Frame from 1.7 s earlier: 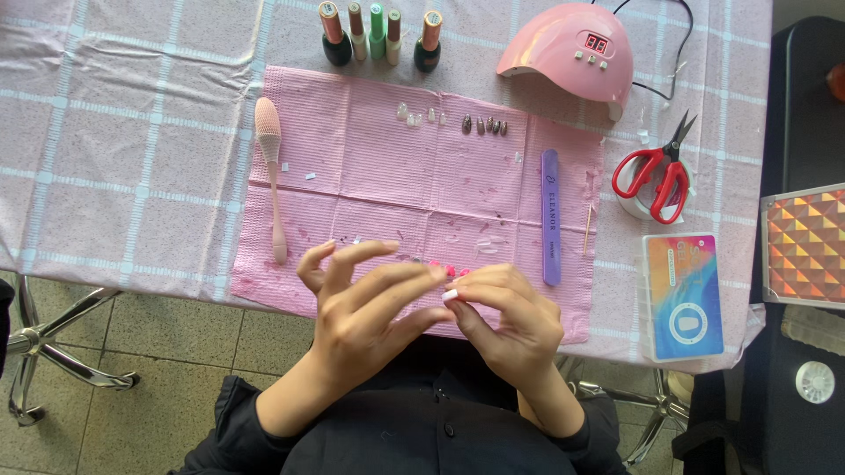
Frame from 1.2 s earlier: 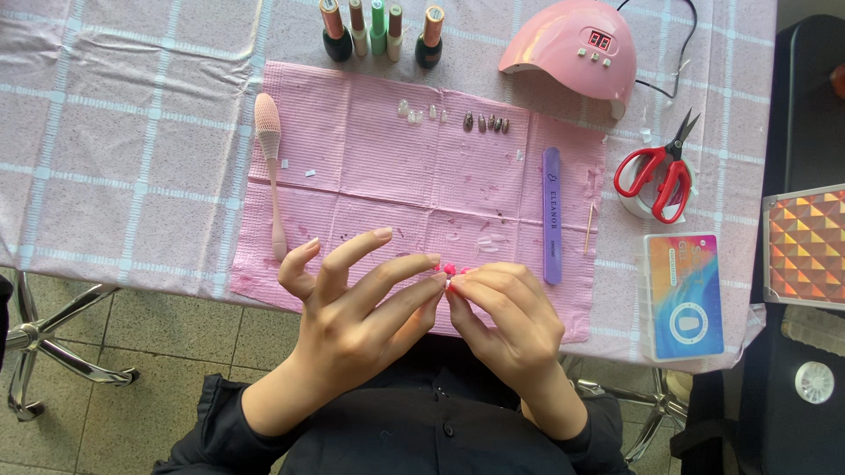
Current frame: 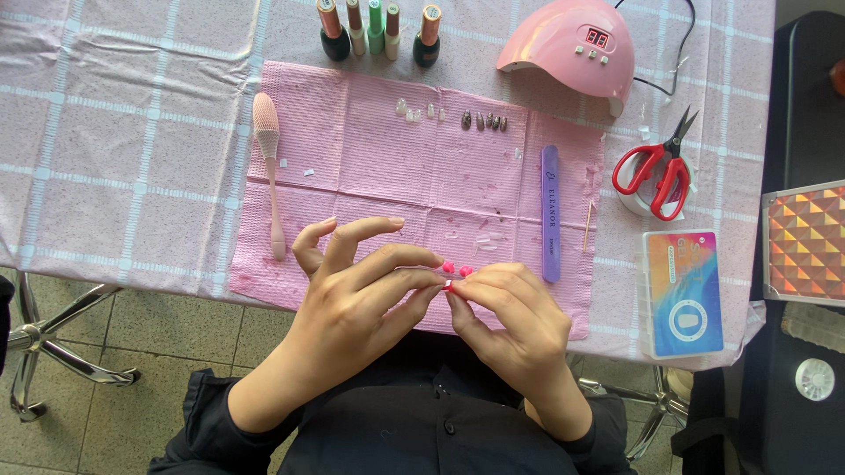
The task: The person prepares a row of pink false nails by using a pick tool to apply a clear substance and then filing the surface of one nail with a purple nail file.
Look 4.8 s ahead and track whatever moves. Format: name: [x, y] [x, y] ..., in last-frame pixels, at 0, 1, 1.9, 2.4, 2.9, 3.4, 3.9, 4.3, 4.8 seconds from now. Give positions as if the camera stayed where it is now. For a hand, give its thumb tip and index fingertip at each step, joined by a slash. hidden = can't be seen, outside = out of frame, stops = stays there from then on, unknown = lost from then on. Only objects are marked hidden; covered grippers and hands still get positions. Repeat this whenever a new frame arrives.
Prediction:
pink nail tip holder: [448, 284] [449, 301] [448, 305] [442, 268] [417, 261] stops
clear stand strip with pink holders: [448, 268] [448, 268] [448, 268] [448, 268] [441, 270] [431, 267] [430, 267] [444, 269] [447, 268]
white tape backing scrap: [448, 282] [449, 295] [386, 257] [355, 238] stops
left hand: [435, 279]/[439, 282] [437, 292]/[445, 292] [389, 237]/[384, 241] [290, 168]/[301, 159] [399, 272]/[401, 257] stops
right hand: [447, 293]/[455, 286] [446, 307]/[453, 303] [445, 306]/[441, 300] [440, 272]/[440, 266] [420, 268]/[416, 262] [416, 267]/[415, 265] [416, 267]/[415, 267] [444, 274]/[448, 253] [482, 288]/[482, 271]

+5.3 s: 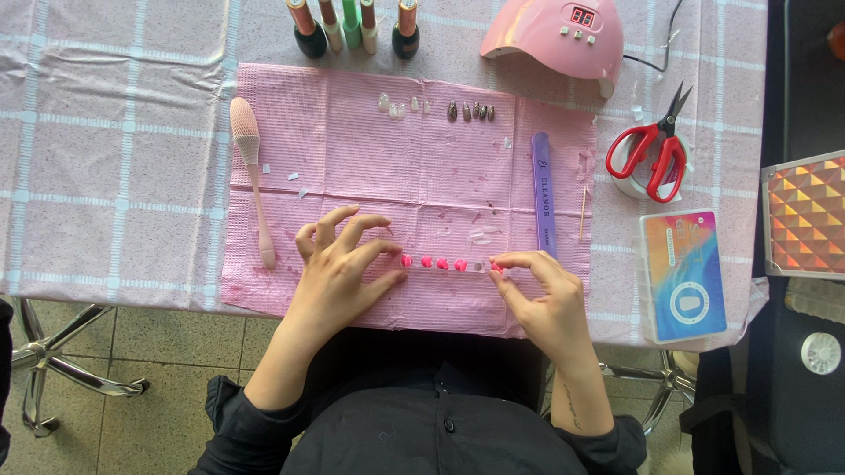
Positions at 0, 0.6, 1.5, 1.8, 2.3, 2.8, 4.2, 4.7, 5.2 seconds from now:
pink nail tip holder: [496, 267] [446, 283] [447, 282] [447, 286] [455, 289] [459, 289] [451, 283] [451, 287] [496, 280]
white tape backing scrap: [496, 265] [446, 285] [445, 278] hidden hidden hidden [450, 278] [445, 280] [367, 237]
left hand: [400, 272]/[395, 255] [436, 290]/[437, 291] [429, 281]/[431, 287] [438, 287]/[437, 290] [449, 292]/[448, 294] [455, 293]/[453, 291] [437, 284]/[439, 290] [439, 279]/[434, 290] [358, 257]/[360, 257]
right hand: [492, 272]/[494, 267] [447, 283]/[452, 282] [447, 279]/[451, 283] [447, 280]/[451, 286] [448, 281]/[452, 290] [456, 295]/[465, 291] [455, 287]/[459, 288] [454, 285]/[458, 286] [487, 285]/[493, 277]

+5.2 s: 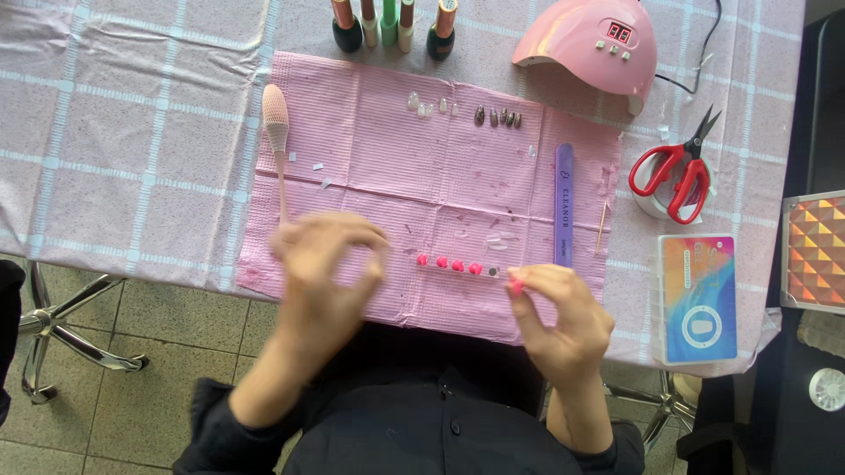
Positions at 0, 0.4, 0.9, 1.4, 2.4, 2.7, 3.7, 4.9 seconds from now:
pink nail tip holder: [422, 260] [422, 260] [422, 260] [422, 260] [422, 260] [422, 260] [434, 282] [433, 284]
pink nail tip holder: [516, 285] [513, 269] [492, 272] [493, 270] [492, 271] [492, 271] [502, 257] [502, 258]
clear false nail tip: [496, 245] [496, 245] [496, 245] [496, 245] [499, 244] [510, 244] [439, 290] [434, 286]
white tape backing scrap: [391, 229] [342, 199] [293, 168] stops
left hand: [382, 250]/[385, 250] [288, 163]/[288, 163] [318, 204]/[323, 194] [359, 230]/[355, 230] [329, 196]/[312, 212] [409, 271]/[406, 239] [424, 294]/[423, 275] [429, 278]/[428, 280]
right hand: [507, 289]/[514, 282] [508, 267]/[513, 266] [489, 271]/[492, 271] [489, 273]/[493, 265] [505, 249]/[507, 248] [510, 251]/[513, 257] [443, 301]/[436, 303] [441, 302]/[430, 301]

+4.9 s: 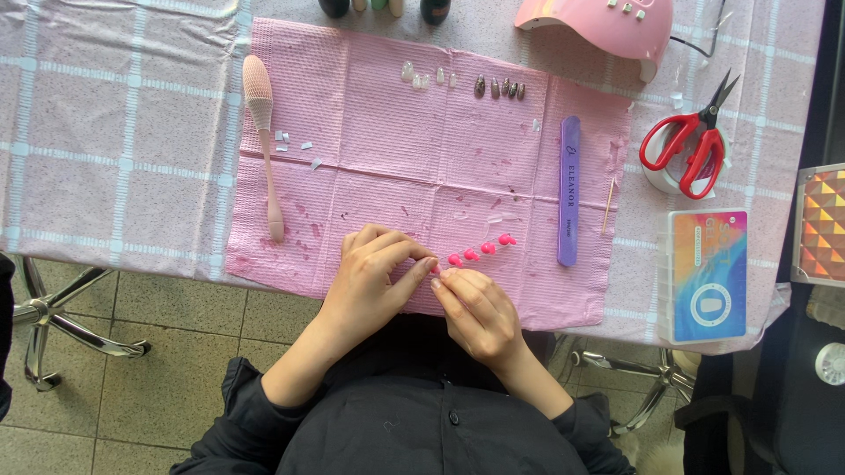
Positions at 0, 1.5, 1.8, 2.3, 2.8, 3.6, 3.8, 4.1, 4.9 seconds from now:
clear false nail tip: [510, 216] [510, 216] [509, 216] [517, 219] [498, 226] [467, 259] [465, 265] [465, 272] [466, 276]
left hand: [430, 262]/[429, 264] [424, 256]/[430, 246] [424, 284]/[423, 251] [425, 264]/[425, 255] [424, 276]/[426, 253] [449, 265]/[466, 256] [451, 271]/[467, 261] [448, 275]/[470, 265] [418, 268]/[454, 266]
right hand: [443, 287]/[432, 286] [524, 245]/[521, 244] [517, 212]/[518, 210] [518, 222]/[518, 223] [509, 228]/[499, 231] [475, 259]/[483, 250] [473, 267]/[481, 256] [472, 273]/[481, 265] [480, 279]/[491, 272]

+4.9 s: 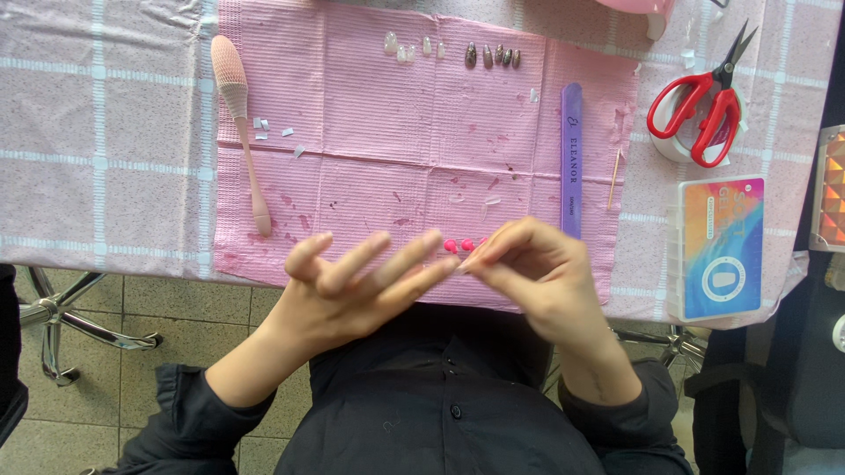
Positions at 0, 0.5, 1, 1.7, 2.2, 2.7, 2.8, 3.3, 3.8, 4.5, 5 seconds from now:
clear false nail tip: [461, 267] [454, 241] [450, 243] [447, 246] [446, 246] [448, 244] [448, 244] hidden hidden [452, 248] [452, 248]
clear false nail tip: [492, 201] hidden hidden hidden hidden hidden hidden hidden hidden [494, 198] [500, 236]
left hand: [410, 260]/[446, 257] [429, 257]/[425, 235] [425, 254]/[425, 243] [425, 253]/[425, 244] [439, 262]/[433, 240] [437, 252]/[442, 245] [438, 253]/[443, 246] [435, 250]/[440, 247] [435, 249]/[440, 248] [435, 255]/[435, 230] [432, 265]/[430, 241]
right hand: [475, 270]/[487, 262] [461, 238]/[464, 232] [456, 241]/[454, 235] [448, 247]/[452, 239] [453, 244]/[453, 241] [454, 243]/[451, 236] [455, 242]/[450, 235] [449, 251]/[448, 239] [455, 244]/[449, 233] [498, 204]/[499, 198] [500, 239]/[499, 240]

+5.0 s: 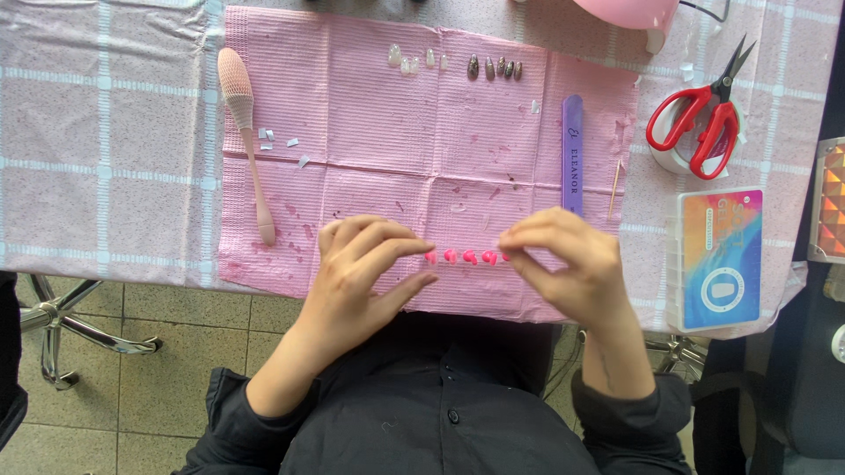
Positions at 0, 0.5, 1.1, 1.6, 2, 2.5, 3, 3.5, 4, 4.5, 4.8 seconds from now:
clear false nail tip: [500, 245] [480, 289] [492, 309] [500, 291] [498, 290] [503, 288] [505, 291] [502, 287] [473, 254] stops
left hand: [432, 274]/[430, 250] [475, 289]/[475, 290] [471, 334]/[483, 310] [458, 321]/[496, 305] [466, 325]/[497, 295] [473, 316]/[510, 290] [463, 328]/[504, 299] [464, 324]/[496, 300] [471, 283]/[459, 237] [468, 264]/[459, 253] [467, 262]/[459, 253]
right hand: [501, 248]/[500, 250] [484, 292]/[478, 306] [491, 317]/[500, 313] [509, 291]/[515, 284] [503, 290]/[514, 287] [509, 287]/[526, 290] [508, 294]/[529, 299] [508, 289]/[523, 284] [479, 250]/[477, 256] [473, 247]/[473, 253] [472, 253]/[472, 257]

